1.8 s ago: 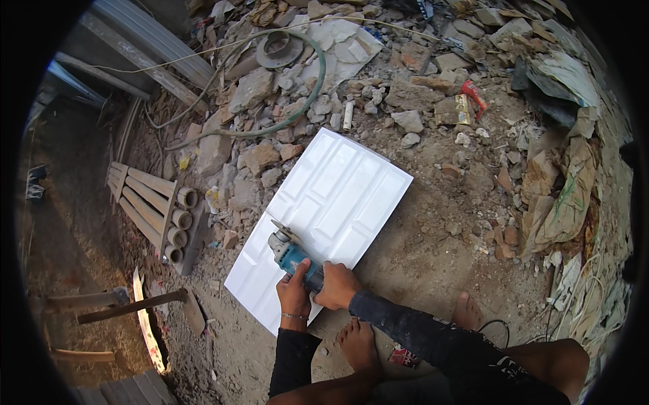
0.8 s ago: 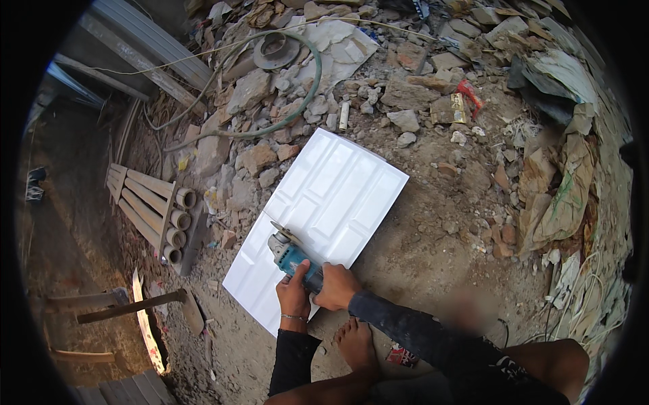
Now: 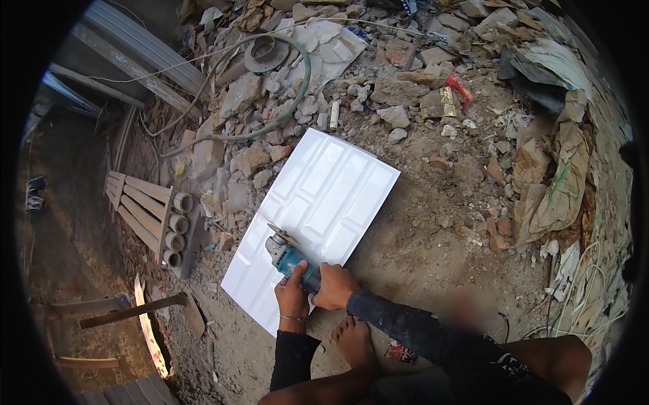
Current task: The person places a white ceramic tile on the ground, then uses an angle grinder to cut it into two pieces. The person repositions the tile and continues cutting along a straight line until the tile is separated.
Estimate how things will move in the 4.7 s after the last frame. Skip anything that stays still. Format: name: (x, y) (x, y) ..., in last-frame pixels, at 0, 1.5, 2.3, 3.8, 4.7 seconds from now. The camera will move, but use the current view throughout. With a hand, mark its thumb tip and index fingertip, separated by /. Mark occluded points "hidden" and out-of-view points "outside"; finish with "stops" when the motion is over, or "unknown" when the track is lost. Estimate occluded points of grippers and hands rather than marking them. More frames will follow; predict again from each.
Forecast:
teal angle grinder: (290, 260) (296, 266) (298, 267) (306, 273) (308, 275)
left hand: (303, 264)/(302, 265) (309, 270)/(310, 271) (313, 273)/(313, 273) (320, 278)/(319, 278) (322, 280)/(321, 280)
right hand: (317, 295)/(326, 278) (324, 303)/(333, 282) (330, 303)/(336, 286) (338, 307)/(344, 293) (339, 310)/(345, 294)

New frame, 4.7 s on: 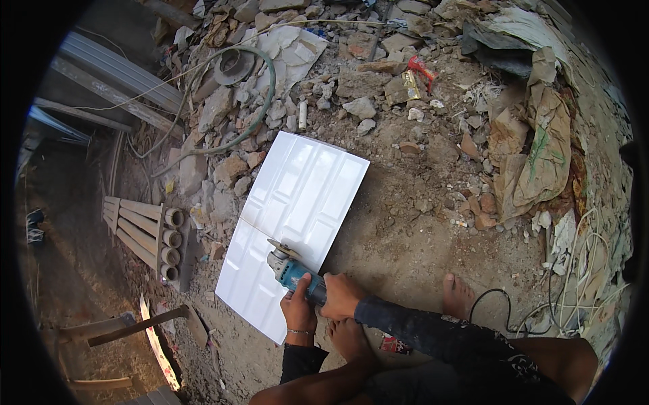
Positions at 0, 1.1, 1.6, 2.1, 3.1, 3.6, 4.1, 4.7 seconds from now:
teal angle grinder: (292, 273) (297, 276) (301, 278) (303, 280) (308, 283) (311, 285) stops
left hand: (306, 277)/(306, 277) (312, 281)/(310, 280) (315, 284)/(314, 283) (319, 285)/(316, 284) (323, 287)/(321, 287) (324, 289)/(322, 289) stops
right hand: (326, 305)/(332, 289) (333, 309)/(338, 292) (335, 312)/(340, 293) (339, 314)/(344, 295) (342, 319)/(348, 297) (343, 322)/(350, 298) stops

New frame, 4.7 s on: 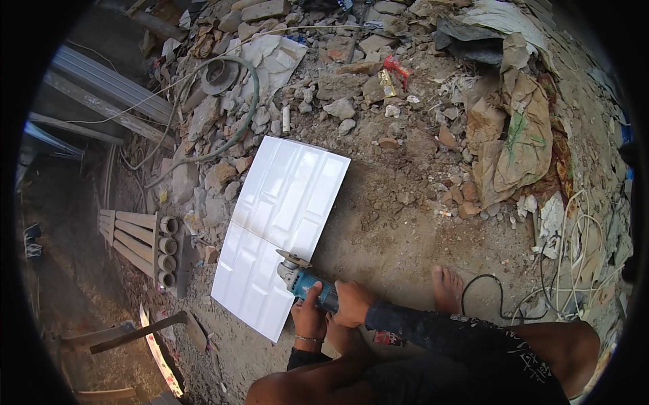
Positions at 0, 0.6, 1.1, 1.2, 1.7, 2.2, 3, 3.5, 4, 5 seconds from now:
teal angle grinder: (303, 282) (305, 284) (306, 284) (308, 284) (283, 284) (242, 255) (239, 241) stops
left hand: (317, 285)/(316, 285) (318, 284)/(318, 287) (319, 285)/(320, 289) (321, 285)/(320, 289) (299, 288)/(301, 289) (251, 254)/(255, 256) (245, 240)/(248, 241) (244, 239)/(248, 242) stops

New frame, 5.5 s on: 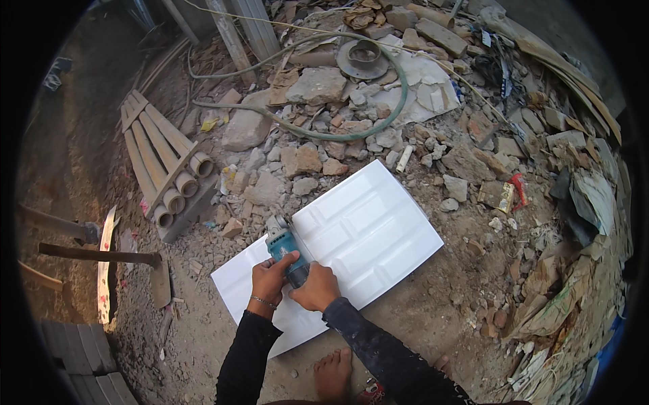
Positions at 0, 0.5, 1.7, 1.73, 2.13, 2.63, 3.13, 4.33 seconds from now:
teal angle grinder: (284, 248) (287, 253) (296, 268) (296, 269) (298, 272) (301, 278) (302, 280) (309, 291)
left hand: (295, 255)/(289, 258) (297, 260)/(293, 262) (307, 277)/(302, 278) (308, 277)/(302, 278) (309, 281)/(305, 282) (314, 287)/(309, 289) (312, 289)/(308, 290) (320, 300)/(315, 300)
right hand: (293, 292)/(311, 277) (296, 297)/(314, 281) (307, 312)/(322, 297) (307, 312)/(322, 297) (308, 316)/(325, 301) (312, 323)/(329, 305) (314, 323)/(328, 307) (324, 334)/(336, 317)

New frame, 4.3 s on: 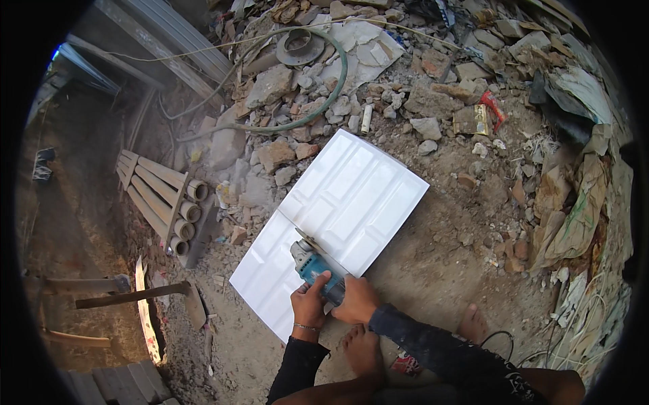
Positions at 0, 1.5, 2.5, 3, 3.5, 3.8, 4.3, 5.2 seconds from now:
teal angle grinder: (314, 269) (322, 277) (327, 281) (330, 282) (332, 284) (333, 284) (336, 286) (303, 296)
left hand: (326, 275)/(324, 277) (335, 282)/(331, 285) (340, 287)/(337, 288) (343, 288)/(339, 290) (345, 290)/(341, 291) (346, 291)/(343, 292) (348, 293)/(345, 294) (324, 305)/(318, 304)
right hand: (338, 307)/(348, 289) (346, 316)/(357, 297) (353, 320)/(363, 301) (355, 320)/(365, 302) (357, 322)/(366, 303) (359, 323)/(368, 303) (361, 325)/(370, 306) (341, 337)/(349, 313)

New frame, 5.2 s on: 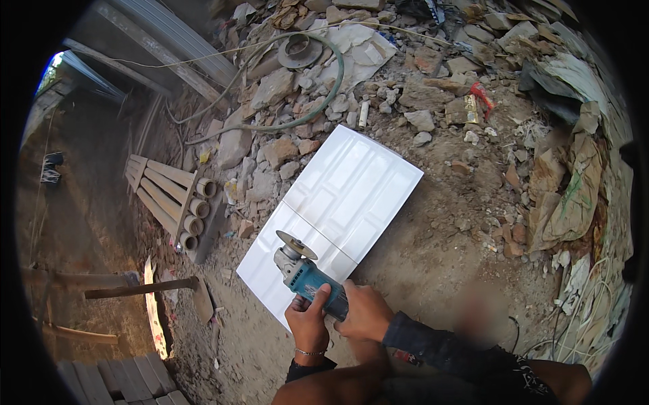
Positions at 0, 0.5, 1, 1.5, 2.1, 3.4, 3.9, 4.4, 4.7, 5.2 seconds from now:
teal angle grinder: (305, 279) (303, 282) (314, 279) (353, 241) (366, 220) (314, 272) (316, 276) stops
white ceramic tile half: (284, 268) (284, 268) (284, 268) (296, 265) (292, 279) (267, 274) stops
left hand: (324, 287)/(320, 287) (324, 293)/(308, 291) (331, 283)/(331, 284) (314, 308)/(332, 313) (290, 328)/(296, 323) (324, 279)/(317, 282) stops
right hand: (342, 320)/(350, 296) (335, 320)/(344, 298) (342, 316)/(349, 292) (356, 276)/(367, 255) (367, 258)/(377, 238) (329, 305)/(340, 283) (334, 308)/(342, 289) stops

